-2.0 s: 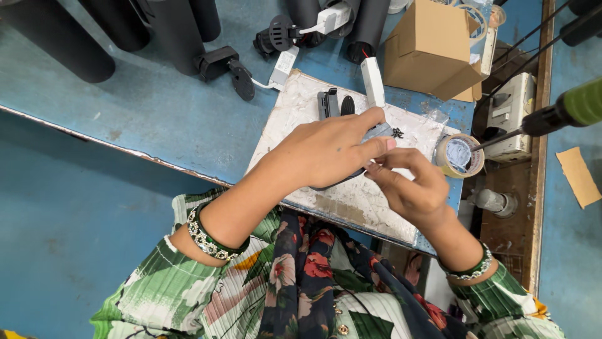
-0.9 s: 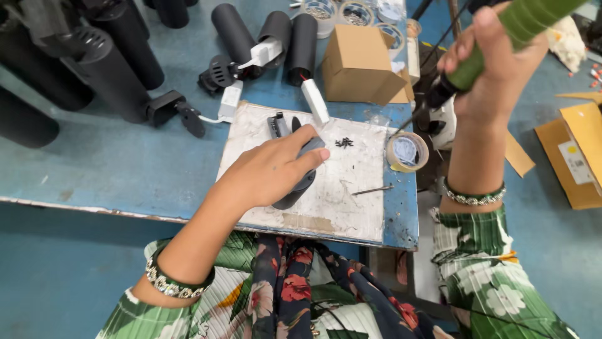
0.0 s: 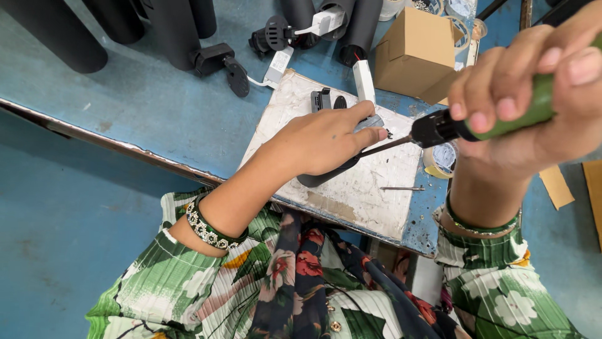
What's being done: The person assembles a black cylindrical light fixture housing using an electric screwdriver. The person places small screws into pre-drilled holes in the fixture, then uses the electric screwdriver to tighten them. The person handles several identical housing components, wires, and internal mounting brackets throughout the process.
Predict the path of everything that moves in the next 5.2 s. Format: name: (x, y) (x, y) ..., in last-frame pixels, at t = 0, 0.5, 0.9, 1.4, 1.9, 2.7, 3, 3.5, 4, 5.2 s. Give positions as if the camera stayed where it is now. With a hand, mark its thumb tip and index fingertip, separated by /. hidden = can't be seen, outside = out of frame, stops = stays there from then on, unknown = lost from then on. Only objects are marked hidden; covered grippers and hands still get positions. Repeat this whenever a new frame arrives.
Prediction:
green electric screwdriver: (494, 115) (492, 116) (491, 119) (490, 122) (501, 134) (542, 121) (529, 129) (523, 137) (501, 133) (434, 134)
black cylindrical light housing with track adapter: (342, 153) (341, 153) (341, 153) (340, 153) (335, 153) (343, 140) (343, 140) (343, 140) (329, 160) (342, 165)
left hand: (381, 133)/(370, 114) (384, 131)/(370, 113) (383, 131)/(370, 111) (383, 132)/(370, 112) (391, 130)/(369, 111) (358, 173)/(361, 157) (363, 179)/(372, 131) (366, 185)/(365, 118) (391, 97)/(357, 127) (379, 123)/(379, 133)
right hand: (581, 66)/(549, 74) (584, 70)/(550, 79) (591, 75)/(551, 81) (593, 82)/(562, 72) (593, 116)/(582, 121) outside outside (585, 140)/outside (599, 95)/(561, 93) (523, 117)/(532, 126)

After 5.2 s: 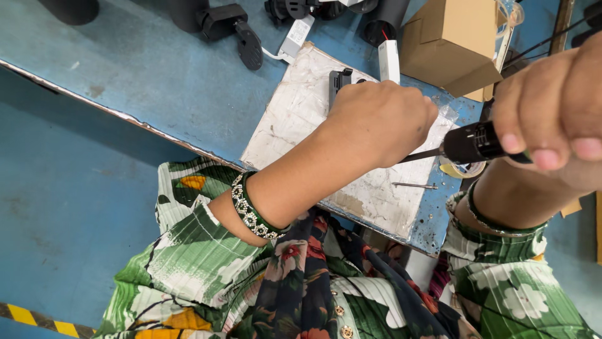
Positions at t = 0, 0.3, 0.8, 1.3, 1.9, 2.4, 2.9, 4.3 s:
green electric screwdriver: (499, 141) (518, 144) (527, 167) (511, 180) (501, 210) (497, 212) (512, 208) (496, 145)
black cylindrical light housing with track adapter: (367, 158) (370, 159) (360, 136) (360, 136) (360, 136) (360, 136) (360, 136) (366, 156)
small black screw: hidden hidden hidden hidden (367, 209) (367, 208) (380, 206) hidden
left hand: (416, 118)/(411, 128) (425, 107)/(402, 122) (277, 112)/(274, 129) (317, 172)/(310, 169) (359, 207)/(358, 207) (361, 204)/(364, 208) (369, 206)/(371, 184) (409, 108)/(393, 114)
right hand: (601, 133)/(601, 143) (585, 153)/(598, 164) outside (595, 174)/(590, 186) outside/(596, 238) outside/(596, 243) outside outside/(600, 159)

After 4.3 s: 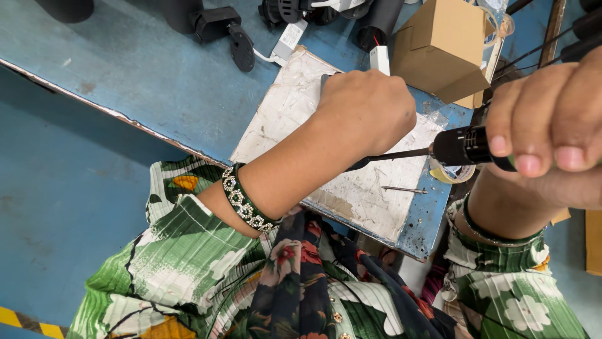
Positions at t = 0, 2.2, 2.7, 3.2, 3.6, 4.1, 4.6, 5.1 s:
green electric screwdriver: (480, 146) (510, 178) (544, 172) (534, 158) (521, 124) stops
black cylindrical light housing with track adapter: (356, 158) (349, 135) (349, 135) (349, 135) (349, 135) (353, 135) (363, 165) (369, 166)
left hand: (396, 110)/(382, 116) (215, 191)/(214, 188) (250, 184)/(253, 176) (280, 156)/(279, 146) (281, 162)/(285, 156) (281, 105)/(283, 100) (407, 110)/(406, 109) (417, 96)/(416, 93)
right hand: (594, 149)/(580, 160) outside/(593, 174) outside/(587, 151) (565, 178)/(581, 133) (394, 156)/(414, 84) (322, 163)/(343, 115) (320, 184)/(328, 148) (329, 190)/(341, 150)

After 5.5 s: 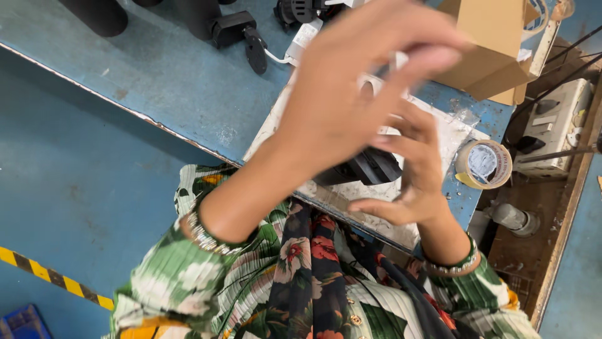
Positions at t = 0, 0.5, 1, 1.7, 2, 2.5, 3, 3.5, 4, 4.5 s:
green electric screwdriver: (583, 151) (583, 151) (583, 151) (583, 151) (583, 151) (583, 151) (583, 151) (583, 151) (583, 151) (592, 119)
black cylindrical light housing with track adapter: (362, 165) (354, 136) (349, 133) (356, 140) (355, 136) (358, 135) (360, 135) (365, 139) (357, 141) (353, 141)
left hand: (414, 65)/(416, 57) (285, 118)/(291, 116) (328, 119)/(335, 113) (325, 163)/(323, 153) (342, 162)/(341, 148) (332, 166)/(340, 147) (325, 165)/(341, 150) (398, 184)/(370, 110) (387, 176)/(364, 115) (396, 197)/(361, 115)
right hand: (346, 206)/(382, 136) (324, 171)/(354, 126) (343, 195)/(352, 126) (332, 172)/(352, 128) (339, 174)/(349, 127) (338, 173)/(350, 127) (338, 170)/(355, 123) (339, 170)/(361, 129) (411, 199)/(448, 144) (580, 198)/outside

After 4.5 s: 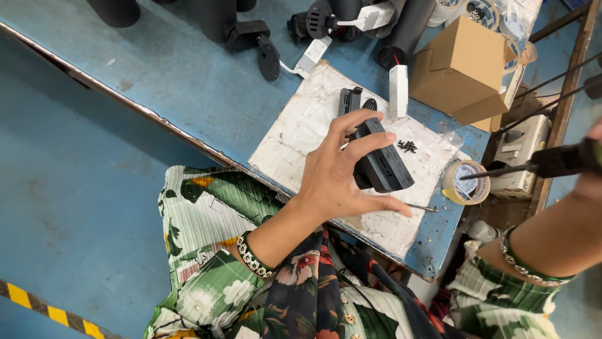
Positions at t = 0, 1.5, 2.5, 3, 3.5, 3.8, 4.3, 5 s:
green electric screwdriver: (563, 160) (490, 176) (454, 173) (533, 169) outside outside outside outside
black cylindrical light housing with track adapter: (374, 160) (376, 160) (379, 158) (380, 154) (342, 152) (340, 146) stops
left hand: (406, 214)/(386, 137) (408, 193)/(390, 139) (411, 192)/(395, 139) (407, 187)/(389, 132) (357, 196)/(328, 111) (330, 187)/(334, 102) (399, 182)/(408, 167) (386, 166)/(384, 162)
right hand: (573, 223)/outside (590, 223)/(548, 191) (527, 151)/(524, 163) outside (586, 154)/outside (564, 194)/(595, 189) (573, 194)/(598, 195) (544, 182)/(565, 179)

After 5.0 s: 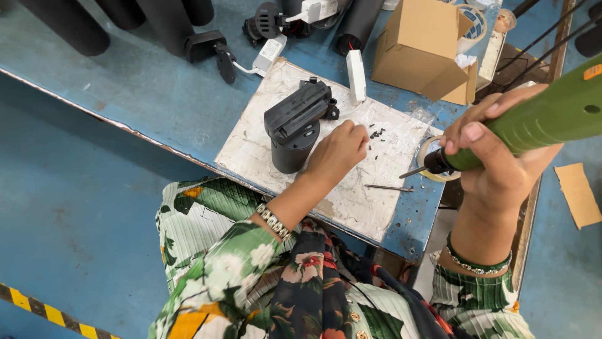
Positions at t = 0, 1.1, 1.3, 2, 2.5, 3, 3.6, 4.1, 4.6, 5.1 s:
green electric screwdriver: (522, 124) (571, 91) (571, 91) (571, 91) (571, 91) (571, 91) (571, 91) (571, 91) (547, 112) hidden
black cylindrical light housing with track adapter: (295, 127) (315, 147) (311, 145) (309, 127) stops
small black screw: hidden hidden hidden hidden (379, 141) (337, 127) (333, 132) hidden hidden hidden
small black screw: hidden hidden hidden hidden hidden hidden hidden (295, 155) (298, 156) (312, 165)
left hand: (360, 147)/(357, 143) (339, 114)/(310, 93) (338, 116)/(300, 83) (357, 166)/(353, 158) (352, 161)/(352, 155) (348, 166)/(347, 164) (326, 206)/(325, 202) (285, 163)/(289, 155) (286, 160)/(293, 152) (307, 168)/(299, 147)
right hand: (475, 126)/(497, 120) (281, 168)/(321, 123) (290, 170)/(325, 117) (388, 162)/(390, 154) (380, 146)/(382, 142) (343, 128)/(341, 125) (340, 133)/(344, 126) (346, 125)/(350, 121) (600, 77)/(576, 88) (545, 81)/(509, 78)

